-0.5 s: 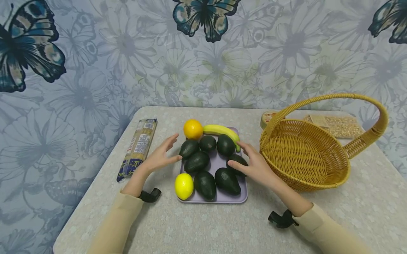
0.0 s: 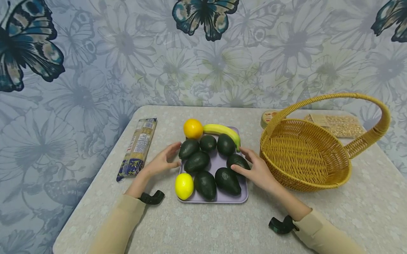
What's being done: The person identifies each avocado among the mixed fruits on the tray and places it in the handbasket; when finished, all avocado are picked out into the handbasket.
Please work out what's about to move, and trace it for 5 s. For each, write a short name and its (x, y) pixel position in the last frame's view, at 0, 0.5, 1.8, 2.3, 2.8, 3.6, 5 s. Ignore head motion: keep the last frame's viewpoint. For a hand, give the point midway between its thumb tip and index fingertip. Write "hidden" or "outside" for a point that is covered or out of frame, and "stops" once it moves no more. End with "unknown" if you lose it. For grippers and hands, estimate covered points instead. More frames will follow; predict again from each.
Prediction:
dark green avocado: (238, 164) (239, 164) (258, 157) (294, 151) (287, 159) (287, 165) (299, 151)
right hand: (230, 157) (231, 159) (251, 154) (286, 148) (277, 154) (275, 162) (241, 163)

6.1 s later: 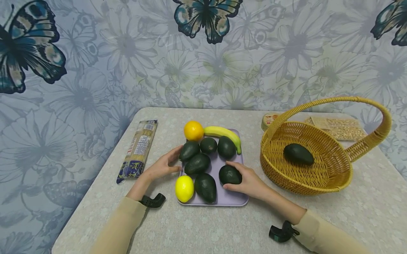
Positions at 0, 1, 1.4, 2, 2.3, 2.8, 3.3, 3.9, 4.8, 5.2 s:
dark green avocado: (230, 176) (250, 170) (266, 167) (292, 162) (295, 158) (289, 163) (287, 165) (290, 169) stops
right hand: (220, 174) (237, 169) (253, 165) (280, 159) (282, 155) (276, 159) (275, 163) (277, 159) (237, 163) (212, 174)

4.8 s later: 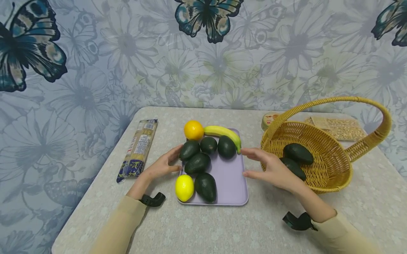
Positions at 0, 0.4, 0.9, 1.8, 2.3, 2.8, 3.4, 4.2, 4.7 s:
dark green avocado: (205, 187) (205, 187) (205, 187) (208, 187) (230, 178) (278, 163) (316, 157) (312, 163) (310, 167)
right hand: (237, 163) (212, 174) (202, 179) (195, 187) (216, 179) (264, 163) (302, 153) (301, 161) (298, 166)

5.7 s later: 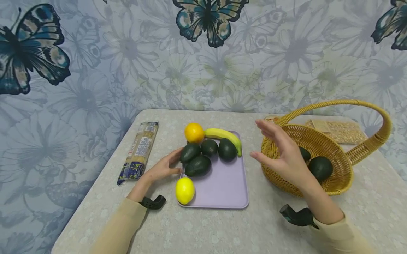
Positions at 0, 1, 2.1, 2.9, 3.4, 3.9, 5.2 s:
dark green avocado: (227, 150) (228, 149) (226, 160) (265, 166) (307, 158) (309, 168) (304, 175)
right hand: (250, 139) (220, 144) (217, 157) (256, 164) (298, 156) (297, 165) (295, 160)

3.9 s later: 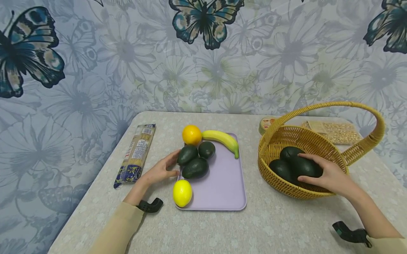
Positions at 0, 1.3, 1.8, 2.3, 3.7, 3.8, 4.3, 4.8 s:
dark green avocado: (305, 169) (301, 177) stops
dark green avocado: (206, 150) (206, 150) (206, 150) (205, 150) (212, 137) (215, 138) (253, 152) (291, 166)
right hand: (293, 166) (292, 162) (223, 136) (202, 140) (203, 135) (206, 134) (243, 151) (281, 164)

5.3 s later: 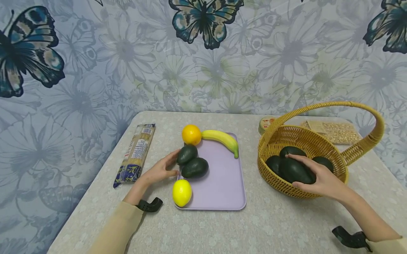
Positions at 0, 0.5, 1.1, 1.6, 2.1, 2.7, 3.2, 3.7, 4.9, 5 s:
dark green avocado: (296, 171) (295, 173) (295, 175) (304, 176) (304, 176) (304, 176) (304, 176) (304, 176) hidden hidden
dark green avocado: (195, 168) (195, 168) (195, 168) (195, 168) (195, 168) (195, 168) (195, 168) (195, 170) (229, 159) (238, 159)
right hand: (285, 169) (283, 170) (280, 173) (282, 162) (245, 149) (193, 155) (190, 162) (191, 169) (224, 160) (232, 160)

